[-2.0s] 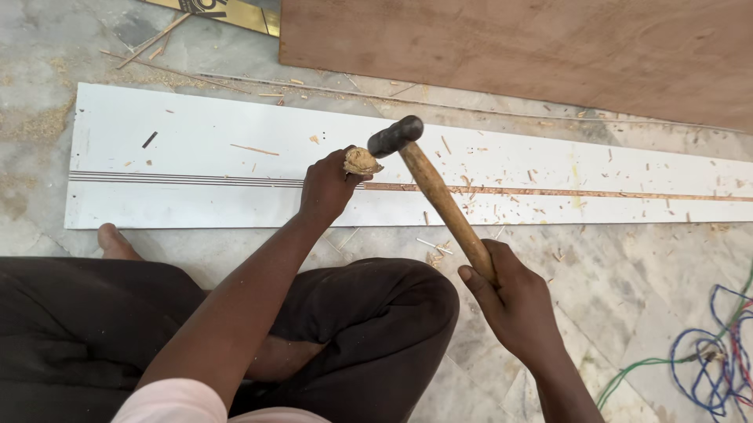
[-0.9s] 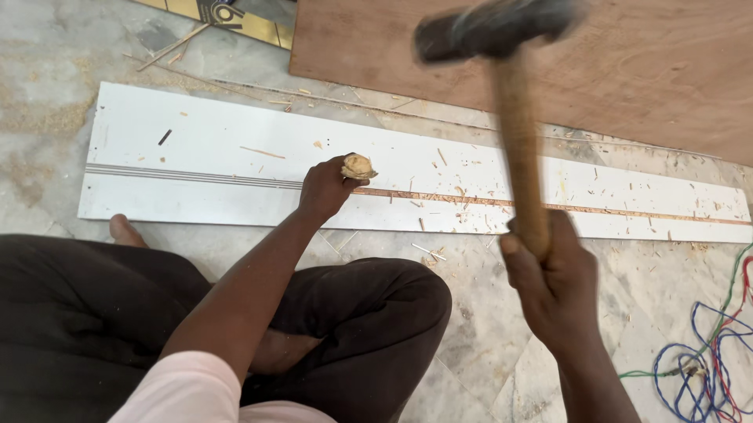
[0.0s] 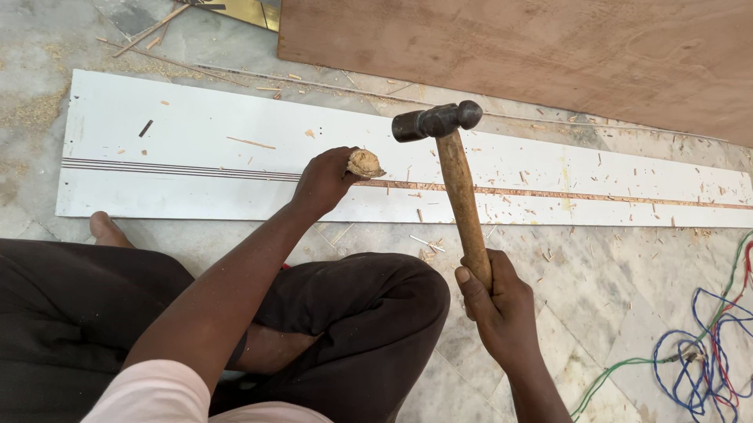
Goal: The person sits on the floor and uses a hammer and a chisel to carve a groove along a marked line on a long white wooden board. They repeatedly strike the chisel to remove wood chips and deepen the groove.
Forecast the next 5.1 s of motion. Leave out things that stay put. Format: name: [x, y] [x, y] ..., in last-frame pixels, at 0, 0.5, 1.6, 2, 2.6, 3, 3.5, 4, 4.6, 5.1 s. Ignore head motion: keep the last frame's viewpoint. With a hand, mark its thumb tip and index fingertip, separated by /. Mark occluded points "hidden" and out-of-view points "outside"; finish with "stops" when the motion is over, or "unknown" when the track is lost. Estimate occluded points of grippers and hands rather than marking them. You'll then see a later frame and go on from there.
ball-peen hammer with wooden handle: [460, 194] [451, 190] [453, 176] [446, 195] [416, 194] [377, 180] [341, 163] [364, 169] [336, 183] [345, 175]
chisel with frayed wooden handle: [359, 168] [365, 166] [363, 168] [331, 158] [332, 163] [329, 165] [314, 169] [312, 173] [307, 181] [317, 185]
left hand: [365, 176]/[359, 156] [370, 177]/[363, 154] [365, 175]/[358, 163] [349, 163]/[345, 155] [347, 169]/[339, 162] [346, 168]/[336, 164] [330, 170]/[329, 170] [324, 176]/[326, 172] [329, 185]/[327, 185] [334, 187]/[334, 176]
right hand: [459, 269]/[466, 270] [454, 268]/[462, 266] [468, 256]/[482, 256] [456, 263]/[465, 265] [432, 259]/[442, 264] [417, 232]/[439, 228] [389, 219]/[417, 214] [399, 224]/[421, 217] [378, 220]/[401, 213] [383, 213]/[409, 204]

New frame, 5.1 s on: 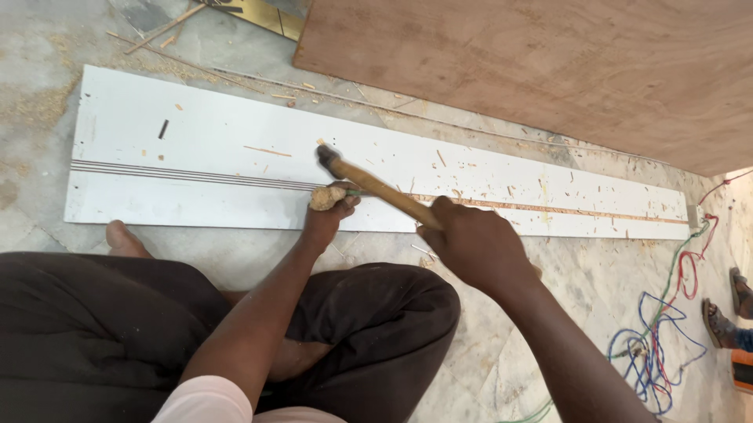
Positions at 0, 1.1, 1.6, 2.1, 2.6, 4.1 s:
ball-peen hammer with wooden handle: [382, 192] [467, 236] [467, 237] [464, 237] [460, 240] [536, 208]
chisel with frayed wooden handle: [335, 195] [343, 176] [339, 174] [344, 167] [363, 173] [363, 175]
left hand: [353, 198]/[352, 188] [361, 184]/[355, 180] [358, 182]/[353, 177] [358, 176]/[354, 172] [372, 182]/[358, 174] [367, 183]/[352, 180]
right hand: [419, 230]/[442, 222] [453, 259]/[440, 265] [453, 258]/[441, 265] [451, 259]/[441, 268] [448, 270]/[442, 284] [504, 287]/[517, 281]

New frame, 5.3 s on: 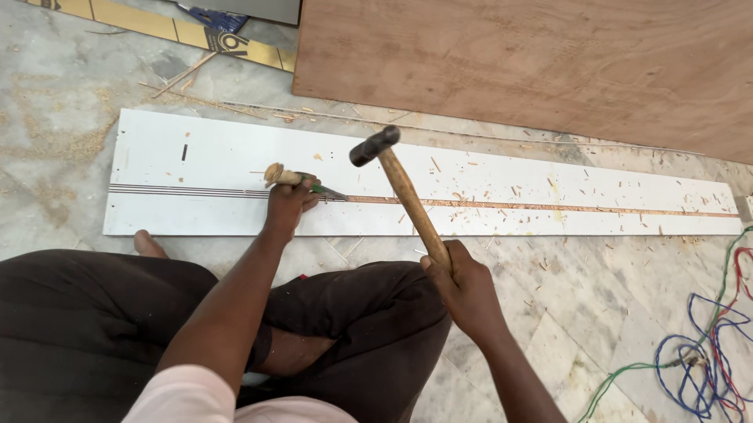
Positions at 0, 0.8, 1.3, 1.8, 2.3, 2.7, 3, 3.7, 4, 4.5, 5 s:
ball-peen hammer with wooden handle: [412, 206] [444, 225] [442, 227] [426, 211] [385, 189] [382, 199] [426, 125] [417, 172] [412, 178] [429, 169] [463, 150]
chisel with frayed wooden handle: [301, 181] [317, 171] [318, 170] [327, 166] [329, 169] [325, 165] [316, 169] [334, 174] [338, 172] [358, 169] [354, 166]
left hand: [308, 180]/[313, 181] [332, 176]/[324, 175] [328, 178]/[325, 175] [335, 175]/[328, 175] [338, 177]/[330, 176] [329, 164]/[329, 166] [324, 177]/[325, 172] [335, 182]/[330, 177] [342, 180]/[334, 177] [356, 172]/[350, 169] [353, 173]/[345, 169]
right hand: [424, 259]/[434, 263] [436, 251]/[430, 264] [435, 253]/[431, 266] [422, 249]/[424, 261] [417, 239]/[435, 228] [408, 242]/[428, 234] [438, 203]/[458, 197] [428, 232]/[440, 230] [424, 235]/[436, 235] [443, 240]/[455, 240] [454, 233]/[466, 235]

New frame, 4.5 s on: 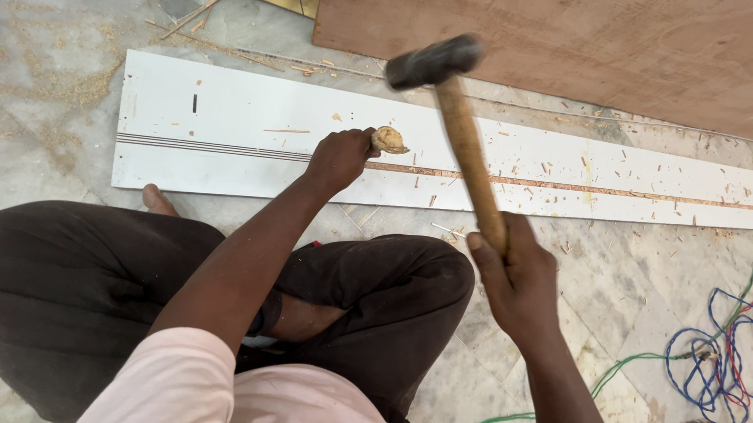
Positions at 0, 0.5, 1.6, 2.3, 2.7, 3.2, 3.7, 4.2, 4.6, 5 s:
ball-peen hammer with wooden handle: [468, 156] [512, 139] [454, 182] [375, 174] [354, 151] [478, 189] [494, 223] [531, 230] [492, 232] [516, 235]
chisel with frayed wooden handle: [380, 145] [376, 141] [300, 149] [325, 147] [322, 148] [345, 145] [428, 147] [423, 160] [419, 161] [417, 163]
left hand: [377, 147]/[371, 143] [374, 149]/[365, 142] [301, 149]/[304, 145] [336, 158]/[330, 160] [336, 157]/[332, 160] [367, 152]/[363, 150] [413, 156]/[418, 143] [406, 163]/[419, 151] [401, 164]/[413, 152] [399, 166]/[409, 157]
right hand: [475, 238]/[487, 238] [490, 232]/[501, 234] [456, 242]/[462, 251] [404, 242]/[422, 237] [405, 216]/[429, 205] [473, 226]/[468, 240] [479, 244]/[459, 248] [510, 255]/[491, 257] [484, 253]/[471, 257] [500, 253]/[487, 259]

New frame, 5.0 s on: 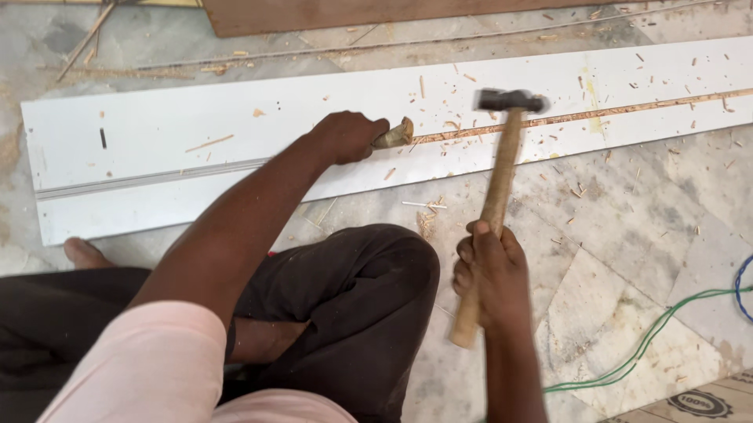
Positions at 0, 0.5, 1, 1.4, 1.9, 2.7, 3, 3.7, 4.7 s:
ball-peen hammer with wooden handle: [498, 200] [479, 213] [460, 217] [452, 219] [524, 195] [454, 211] [460, 213] [458, 215] [473, 206]
chisel with frayed wooden handle: [388, 139] [392, 141] [379, 145] [374, 127] [375, 136] [377, 141] [375, 141] [194, 96] [307, 102]
left hand: [368, 148]/[379, 135] [369, 152]/[382, 139] [358, 154]/[370, 142] [360, 145]/[365, 127] [359, 151]/[365, 136] [356, 153]/[371, 137] [357, 152]/[369, 136] [220, 119]/[207, 97] [322, 120]/[312, 111]
right hand: [482, 226]/[471, 234] [462, 232]/[453, 235] [463, 229]/[447, 240] [447, 235]/[433, 244] [507, 223]/[490, 227] [442, 229]/[435, 237] [444, 231]/[438, 233] [447, 231]/[439, 244] [452, 227]/[445, 238]

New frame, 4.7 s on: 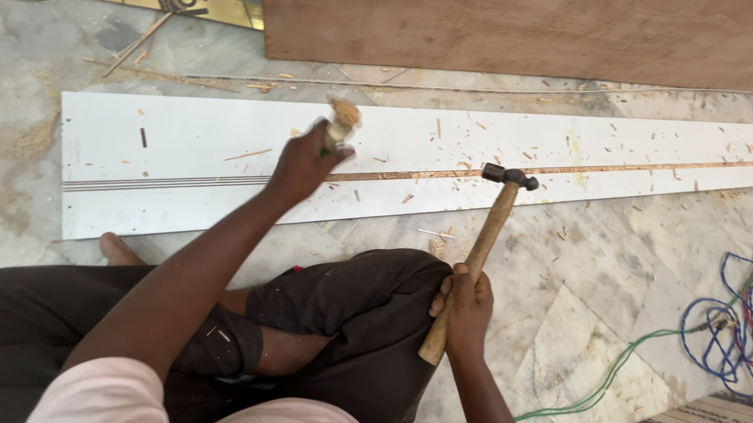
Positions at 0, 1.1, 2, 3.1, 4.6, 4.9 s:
ball-peen hammer with wooden handle: [481, 249] [483, 248] [466, 242] [368, 224] [416, 246] [415, 240]
chisel with frayed wooden handle: [333, 134] [284, 157] [300, 161] [305, 166] [298, 160] [318, 164]
left hand: [347, 153]/[335, 143] [297, 164]/[288, 149] [309, 172]/[299, 166] [312, 178]/[303, 170] [306, 169]/[302, 165] [320, 173]/[312, 169]
right hand: [461, 266]/[452, 276] [461, 267]/[455, 278] [447, 274]/[444, 275] [383, 290]/[403, 280] [407, 278]/[406, 296] [405, 278]/[406, 290]

